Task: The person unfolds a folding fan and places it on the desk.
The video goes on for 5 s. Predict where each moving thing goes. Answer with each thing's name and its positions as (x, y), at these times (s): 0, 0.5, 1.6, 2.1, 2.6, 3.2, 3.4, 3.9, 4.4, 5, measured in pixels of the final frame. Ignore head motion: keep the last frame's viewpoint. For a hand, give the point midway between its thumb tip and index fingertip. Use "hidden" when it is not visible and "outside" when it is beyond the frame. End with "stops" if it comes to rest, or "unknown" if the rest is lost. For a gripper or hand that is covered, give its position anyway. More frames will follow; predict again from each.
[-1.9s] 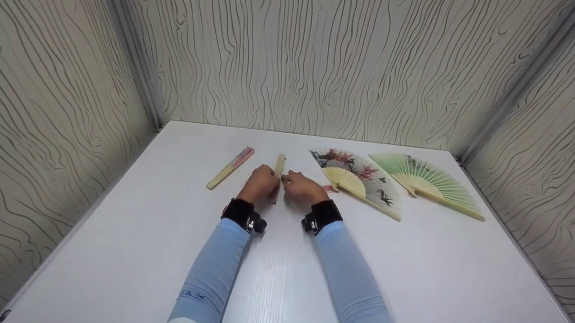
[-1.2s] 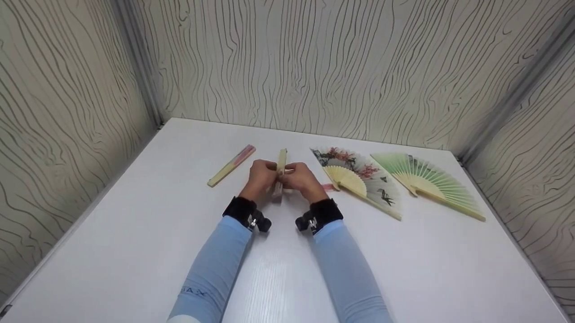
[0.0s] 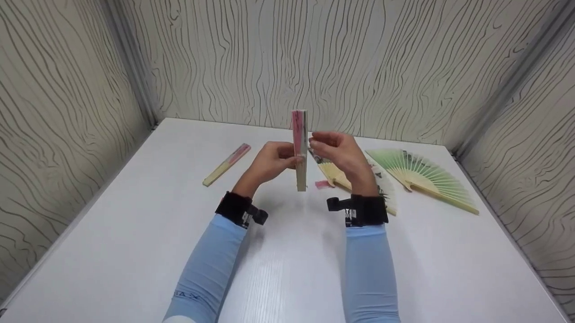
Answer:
pink and white folding fan: (300, 150) (306, 151) (311, 148) (314, 142) (314, 139) (313, 132) (312, 129) (312, 123) (308, 117) (299, 104)
left hand: (310, 165) (313, 159) (315, 154) (312, 152) (308, 151) (300, 146) (297, 144) (289, 142) (281, 139) (267, 137)
right hand: (318, 148) (316, 150) (321, 154) (329, 153) (334, 152) (341, 149) stops

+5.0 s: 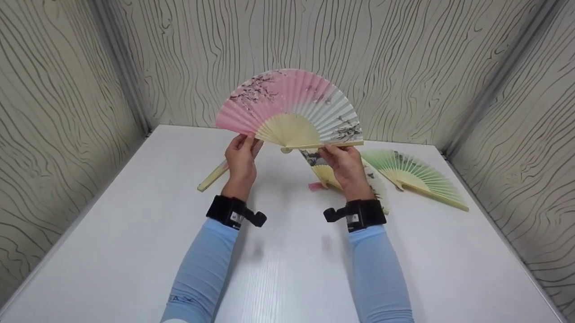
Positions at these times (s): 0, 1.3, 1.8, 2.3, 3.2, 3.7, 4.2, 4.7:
pink and white folding fan: (290, 108) (281, 143) (284, 162) (277, 166) stops
left hand: (259, 141) (251, 138) (258, 162) (249, 166) (246, 162) (246, 147) (219, 158) (222, 167)
right hand: (334, 149) (309, 200) (305, 207) (299, 212) (303, 223) (291, 193) (244, 171) (232, 174)

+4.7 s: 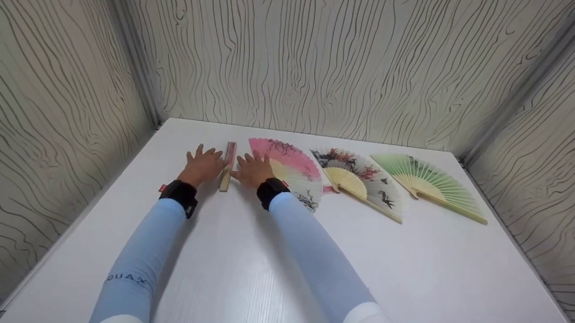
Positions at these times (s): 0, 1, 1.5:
pale pink and white folding fan: (228, 166) (232, 166) (238, 156)
left hand: (232, 165) (237, 174) (242, 158)

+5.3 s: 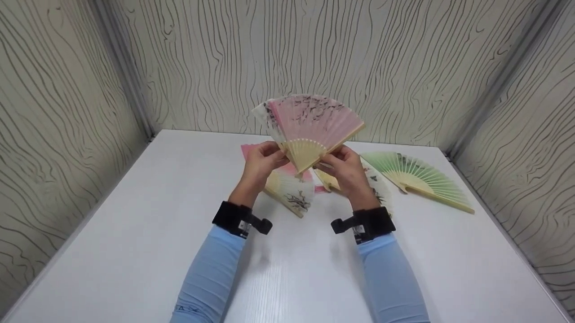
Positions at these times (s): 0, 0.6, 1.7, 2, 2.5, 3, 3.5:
pale pink and white folding fan: (307, 128) (307, 123) (302, 115) (293, 112) (268, 108) (217, 113) (203, 155)
left hand: (293, 156) (291, 155) (284, 151) (274, 149) (245, 139) (193, 121) (179, 154)
right hand: (329, 158) (335, 155) (342, 155) (346, 153) (329, 156) (250, 177) (224, 203)

